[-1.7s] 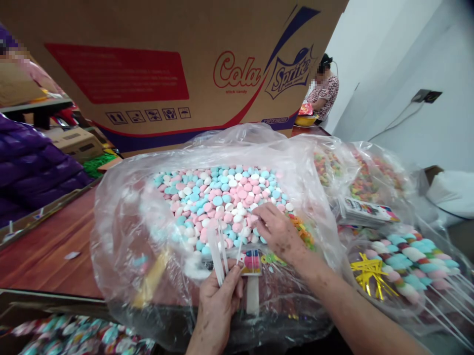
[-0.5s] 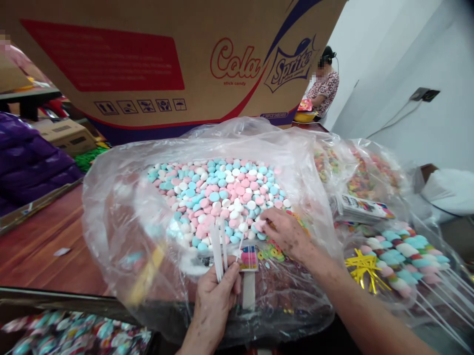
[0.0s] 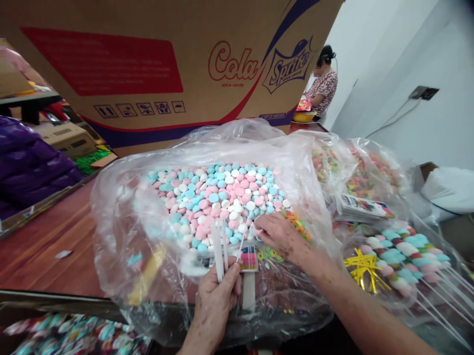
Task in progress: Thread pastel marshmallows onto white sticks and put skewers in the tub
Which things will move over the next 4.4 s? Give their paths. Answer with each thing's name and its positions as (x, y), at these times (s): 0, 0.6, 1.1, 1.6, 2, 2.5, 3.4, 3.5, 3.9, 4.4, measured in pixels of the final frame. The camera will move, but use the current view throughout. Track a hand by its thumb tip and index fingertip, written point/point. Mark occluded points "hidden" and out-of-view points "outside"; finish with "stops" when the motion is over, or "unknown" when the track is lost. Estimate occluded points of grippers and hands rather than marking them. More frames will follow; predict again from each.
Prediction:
bunch of white sticks: (220, 252) (233, 253) (234, 252) (232, 254) (228, 255) (230, 255) (226, 256) (226, 256) (225, 256) (218, 253)
single white skewer stick: (241, 245) (251, 246) (252, 246) (250, 248) (249, 247) (248, 248) (247, 248) (247, 248) (245, 249) (238, 259)
pink marshmallow: (255, 231) (266, 217) (265, 218) (260, 223) (262, 218) (258, 220) (256, 221) (256, 221) (251, 226) (238, 251)
right hand: (258, 229)/(257, 235) (267, 219)/(267, 213) (266, 220)/(263, 214) (262, 226)/(255, 224) (265, 215)/(263, 211) (261, 220)/(253, 215) (263, 221)/(253, 212) (262, 222)/(251, 213) (260, 229)/(246, 220) (247, 254)/(230, 246)

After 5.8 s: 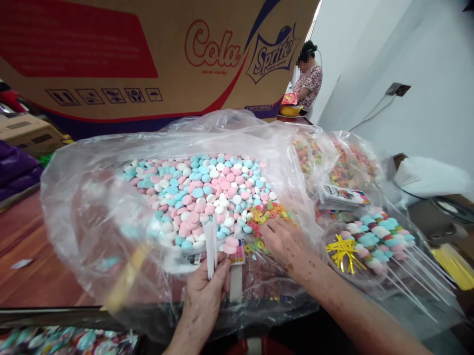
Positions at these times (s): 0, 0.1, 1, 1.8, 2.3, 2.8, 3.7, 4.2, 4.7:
bunch of white sticks: (211, 248) (212, 249) (233, 256) (231, 256) (225, 255) (220, 255) (216, 253) stops
single white skewer stick: (230, 247) (231, 247) (250, 246) (249, 246) (247, 244) (245, 243) (238, 245) stops
pink marshmallow: (230, 245) (232, 245) (245, 254) (243, 254) (241, 253) (240, 251) (237, 249) stops
left hand: (227, 259)/(228, 264) (227, 259)/(229, 263) (239, 268)/(246, 263) (239, 267)/(243, 270) unknown
right hand: (267, 237)/(260, 237) (267, 238)/(260, 238) (263, 232)/(262, 229) (263, 234)/(257, 229) (264, 232)/(248, 229) (286, 218)/(276, 211) (278, 219)/(266, 214) (295, 198)/(283, 194) (260, 218)/(254, 215)

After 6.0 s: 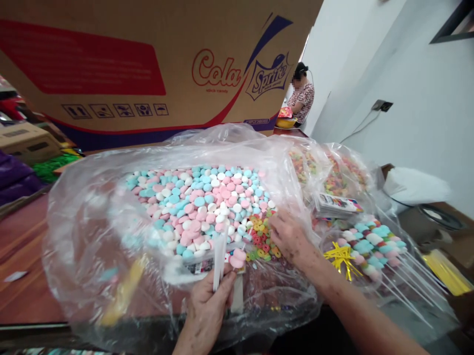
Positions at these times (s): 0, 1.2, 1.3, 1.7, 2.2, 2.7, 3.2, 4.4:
bunch of white sticks: (218, 261) (215, 261) (214, 262) (213, 262) (209, 261) (211, 261) stops
pink and white marshmallow: hidden hidden hidden hidden (258, 209) (249, 237) (247, 238) (252, 227)
left hand: (236, 271)/(234, 280) (232, 270)/(234, 273) (231, 269)/(232, 276) (229, 269)/(233, 274) (228, 268)/(230, 268) (227, 270)/(230, 268) (228, 270)/(232, 267) (230, 269)/(232, 271)
right hand: (274, 228)/(268, 231) (245, 265)/(225, 252) (250, 243)/(236, 232) (245, 206)/(244, 210) (261, 211)/(256, 211) (259, 235)/(253, 239) (254, 241)/(246, 245) (252, 231)/(252, 232)

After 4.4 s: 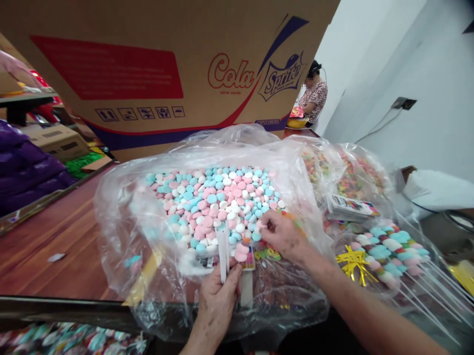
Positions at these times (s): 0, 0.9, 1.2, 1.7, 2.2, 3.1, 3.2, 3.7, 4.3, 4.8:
bunch of white sticks: (224, 254) (234, 255) (233, 253) (228, 254) (223, 253) (226, 255) (227, 255) (235, 255) stops
orange-red gummy ring: (246, 242) (251, 244) (251, 244) (248, 244) (244, 246) (245, 247) (246, 247) (250, 249) stops
pink and white marshmallow: (261, 225) (258, 220) (257, 224) (251, 233) (247, 236) (248, 237) (249, 237) (254, 239) stops
yellow-orange gummy ring: hidden hidden hidden hidden hidden hidden hidden (266, 220) (265, 225) (261, 229)
left hand: (240, 264)/(241, 266) (246, 265)/(245, 275) (244, 266)/(246, 268) (243, 262)/(245, 261) (239, 261)/(240, 260) (241, 262)/(245, 263) (242, 263)/(246, 263) stops
right hand: (261, 229)/(262, 230) (261, 221)/(261, 218) (260, 225)/(254, 222) (257, 238)/(247, 232) (278, 218)/(271, 220) (273, 233)/(260, 233) (273, 234)/(259, 232) (270, 222)/(266, 220) (269, 227)/(263, 223) (269, 237)/(255, 239)

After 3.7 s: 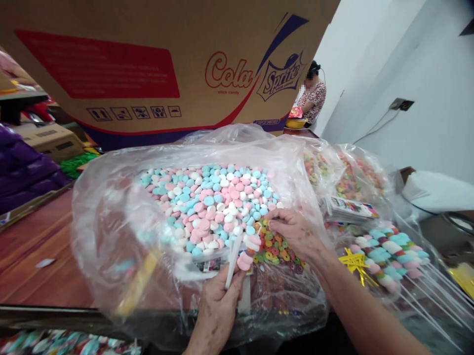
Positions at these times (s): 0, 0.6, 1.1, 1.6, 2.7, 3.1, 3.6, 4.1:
bunch of white sticks: (234, 259) (238, 260) (236, 260) (239, 261) (224, 263) (216, 261) (219, 262) (222, 264)
single white skewer stick: (250, 251) (252, 252) (250, 253) (253, 254) (244, 250) (237, 248) stops
pink marshmallow: (244, 261) (247, 262) (245, 262) (249, 263) (240, 261) stops
orange-red gummy ring: (250, 252) (252, 253) (250, 254) (253, 255) (244, 251) (237, 248) (239, 249) (241, 250)
pink and white marshmallow: (253, 243) (255, 243) (254, 244) (257, 244) (248, 241) (240, 237) (241, 239) (243, 240)
yellow-orange gummy ring: (266, 223) (265, 229) (260, 232) (261, 235) (251, 232) (242, 228) (244, 229) (246, 231)
left hand: (245, 269)/(248, 271) (245, 270)/(250, 268) (245, 270)/(249, 267) (248, 272)/(252, 275) (240, 270)/(243, 270) (236, 267)/(236, 266) unknown
right hand: (270, 224)/(266, 223) (269, 230)/(263, 226) (269, 241)/(255, 243) (268, 228)/(262, 226) (259, 216)/(251, 217) (263, 206)/(254, 202) (246, 214)/(237, 210) (251, 219)/(244, 214)

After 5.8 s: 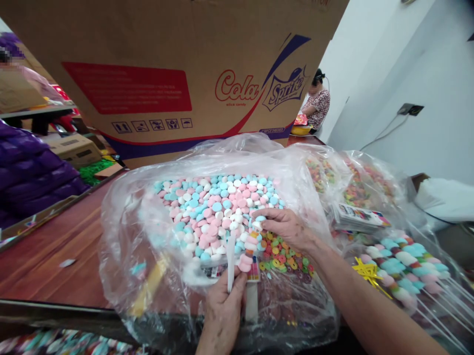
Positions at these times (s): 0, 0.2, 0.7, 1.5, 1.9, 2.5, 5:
bunch of white sticks: (230, 264) (232, 264) (231, 263) (230, 264) (230, 264) (229, 266) (225, 250)
blue and white marshmallow: (259, 222) (258, 224) (255, 230) (258, 229) (258, 229) (259, 237) hidden
left hand: (245, 271)/(248, 271) (246, 270)/(247, 283) (246, 272)/(246, 288) (247, 271)/(247, 291) (247, 271)/(249, 287) (246, 272)/(247, 277) (244, 257)/(244, 281)
right hand: (261, 225)/(253, 217) (260, 226)/(251, 218) (259, 233)/(248, 227) (265, 221)/(256, 215) (266, 229)/(251, 221) (266, 238)/(252, 231) (386, 251)/(377, 237)

